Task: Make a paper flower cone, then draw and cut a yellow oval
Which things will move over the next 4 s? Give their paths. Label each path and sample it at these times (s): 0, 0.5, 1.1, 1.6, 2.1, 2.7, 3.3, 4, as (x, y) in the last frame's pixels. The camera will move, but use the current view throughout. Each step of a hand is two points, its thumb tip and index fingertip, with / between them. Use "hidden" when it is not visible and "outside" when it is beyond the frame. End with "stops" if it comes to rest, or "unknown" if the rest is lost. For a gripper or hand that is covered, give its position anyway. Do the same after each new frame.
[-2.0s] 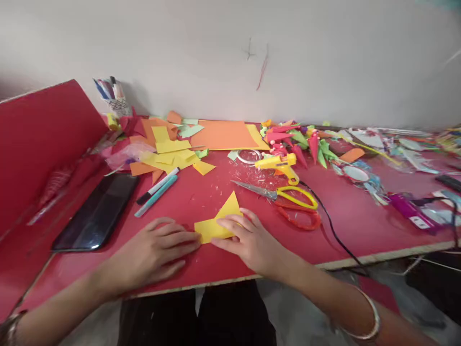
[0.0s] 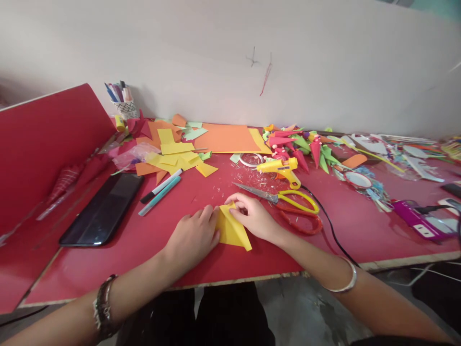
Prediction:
folded yellow paper triangle: (226, 231) (226, 231) (226, 232) (226, 233) (224, 231) (221, 231) (214, 230) (206, 226)
yellow rectangular paper strip: (238, 226) (236, 228) (245, 224) (254, 225) (264, 231) (256, 180) (195, 162) (175, 157)
left hand: (216, 228)/(217, 211) (215, 229)/(219, 214) (216, 229)/(220, 213) (216, 228)/(219, 209) (215, 229)/(220, 214) (215, 223)/(216, 205) (189, 170)/(178, 182) (182, 207)/(217, 204)
right hand: (230, 209)/(227, 207) (233, 217)/(231, 204) (248, 218)/(239, 213) (260, 224)/(253, 230) (272, 229)/(266, 235) (264, 181)/(254, 184) (224, 211)/(220, 189) (230, 222)/(218, 226)

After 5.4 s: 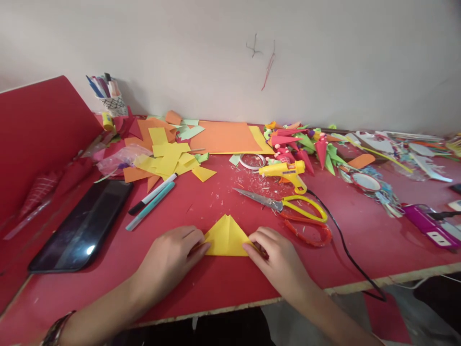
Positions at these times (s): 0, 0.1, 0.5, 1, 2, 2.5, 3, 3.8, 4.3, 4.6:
left hand: (205, 242)/(197, 253) (204, 242)/(197, 252) (203, 238)/(196, 248) (205, 246)/(217, 227) (193, 258)/(224, 235) (194, 256)/(225, 232) (195, 258)/(225, 228) (192, 316)/(222, 256) (174, 279)/(186, 262) (212, 251)/(211, 227)
right hand: (248, 243)/(252, 252) (248, 241)/(253, 250) (247, 236)/(252, 246) (246, 236)/(252, 246) (239, 243)/(229, 236) (214, 291)/(206, 255) (262, 278)/(251, 251) (270, 272)/(257, 251) (272, 266)/(260, 253) (248, 255)/(242, 234)

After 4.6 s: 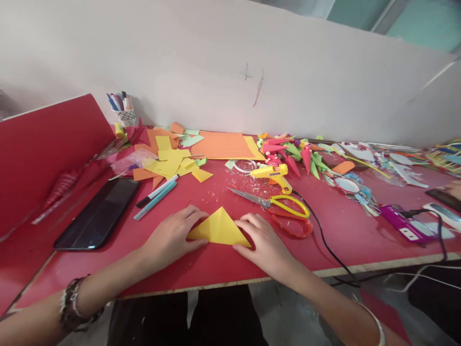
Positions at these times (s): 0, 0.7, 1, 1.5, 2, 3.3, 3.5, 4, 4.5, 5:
folded yellow paper triangle: (220, 230) (206, 212) (202, 193) (212, 191) (212, 193) (216, 195) (219, 200) (216, 199) (209, 193) (221, 184)
left hand: (207, 238)/(207, 218) (189, 209)/(192, 208) (192, 194)/(194, 195) (197, 195)/(197, 197) (203, 202)/(205, 198) (211, 205)/(210, 208) (211, 207)/(211, 209) (211, 209)/(214, 201) (212, 202)/(211, 199) (201, 195)/(200, 184)
right hand: (238, 242)/(233, 225) (230, 212)/(217, 206) (222, 201)/(227, 204) (222, 196)/(223, 184) (218, 199)/(217, 204) (214, 205)/(214, 211) (212, 211)/(211, 213) (212, 210)/(217, 207) (213, 207)/(218, 193) (223, 191)/(222, 188)

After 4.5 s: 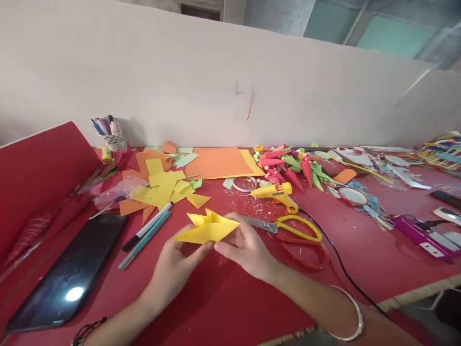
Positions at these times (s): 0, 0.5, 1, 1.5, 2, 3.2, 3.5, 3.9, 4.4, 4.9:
folded yellow paper triangle: (209, 229) (222, 216) (208, 236) (210, 239) (209, 242) (211, 241) (211, 242) (210, 241) (202, 255) (199, 266)
left hand: (213, 241)/(212, 235) (200, 233)/(197, 217) (209, 247)/(217, 250) (209, 242)/(223, 254) (216, 250)/(223, 249) (214, 244)/(215, 262) (214, 245)/(217, 265) (210, 243)/(209, 269) (210, 245)/(208, 268) (211, 250)/(217, 247)
right hand: (215, 249)/(219, 230) (225, 226)/(223, 220) (217, 239)/(217, 235) (219, 235)/(221, 241) (216, 242)/(222, 244) (215, 243)/(217, 235) (216, 241)/(210, 251) (215, 240)/(215, 258) (212, 251)/(223, 272) (213, 256)/(218, 281)

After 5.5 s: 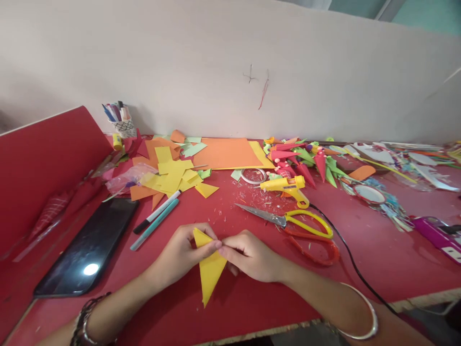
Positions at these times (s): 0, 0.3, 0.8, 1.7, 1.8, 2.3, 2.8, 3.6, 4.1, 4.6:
folded yellow paper triangle: (210, 265) (211, 257) (211, 255) (223, 251) (218, 246) (218, 232) (222, 237) (225, 247) (223, 252) (221, 262)
left hand: (221, 241)/(216, 248) (218, 232)/(211, 244) (212, 221)/(210, 241) (225, 243)/(226, 248) (223, 237)/(226, 242) (209, 224)/(214, 238) (207, 223)/(215, 245) (219, 245)/(218, 262) (219, 244)/(213, 267) (222, 249)/(206, 269)
right hand: (218, 247)/(233, 269) (220, 243)/(226, 256) (222, 255)/(219, 249) (227, 233)/(227, 235) (227, 239)/(223, 236) (228, 234)/(232, 242) (228, 233)/(230, 231) (230, 238)/(237, 256) (228, 242)/(241, 261) (229, 247)/(234, 260)

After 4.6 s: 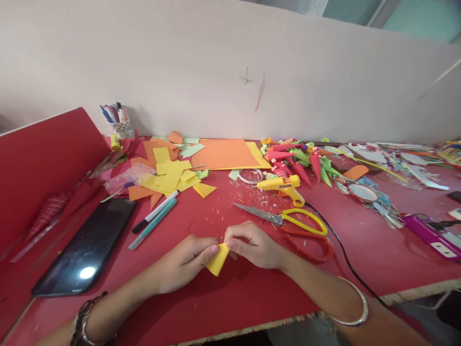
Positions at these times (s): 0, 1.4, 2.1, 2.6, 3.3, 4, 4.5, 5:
folded yellow paper triangle: (218, 259) (219, 249) (214, 253) (210, 256) (226, 243) (215, 250) (220, 218) (218, 222)
left hand: (220, 246)/(204, 266) (216, 244)/(211, 257) (217, 242)/(208, 257) (211, 235)/(202, 258) (216, 241)/(204, 258) (208, 225)/(190, 240) (206, 228)/(207, 216) (180, 195)/(182, 183)
right hand: (226, 244)/(231, 257) (217, 244)/(232, 258) (217, 250)/(233, 263) (220, 252)/(238, 262) (225, 232)/(239, 253) (228, 252)/(236, 279) (232, 213)/(249, 242) (234, 214)/(250, 241)

